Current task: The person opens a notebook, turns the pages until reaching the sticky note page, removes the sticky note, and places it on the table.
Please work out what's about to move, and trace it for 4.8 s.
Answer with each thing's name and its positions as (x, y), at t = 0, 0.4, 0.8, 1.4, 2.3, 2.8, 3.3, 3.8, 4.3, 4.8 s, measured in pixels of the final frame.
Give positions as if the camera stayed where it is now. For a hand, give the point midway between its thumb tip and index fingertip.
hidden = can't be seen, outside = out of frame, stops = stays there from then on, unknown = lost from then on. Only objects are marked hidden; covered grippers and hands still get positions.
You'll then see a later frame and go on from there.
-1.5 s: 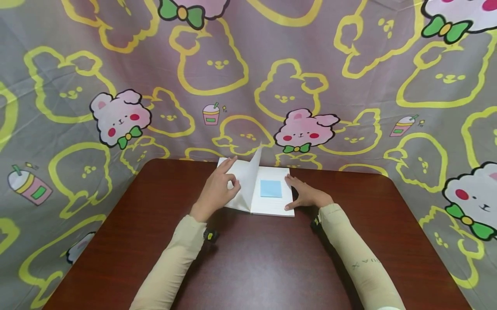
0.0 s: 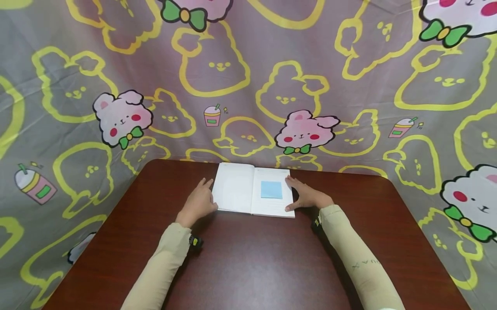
left hand: (210, 207) (211, 210) (211, 206) (238, 189) (248, 187) stops

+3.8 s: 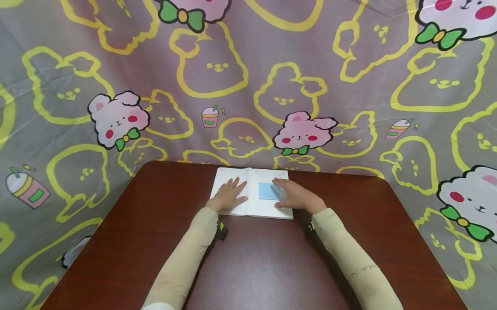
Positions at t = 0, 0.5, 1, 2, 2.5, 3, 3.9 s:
light blue sticky note: (269, 191) (269, 191) (267, 190) (268, 184) (278, 172) (294, 174) (298, 186)
right hand: (274, 194) (268, 193) (267, 195) (270, 181) (279, 171) (294, 175) (298, 193)

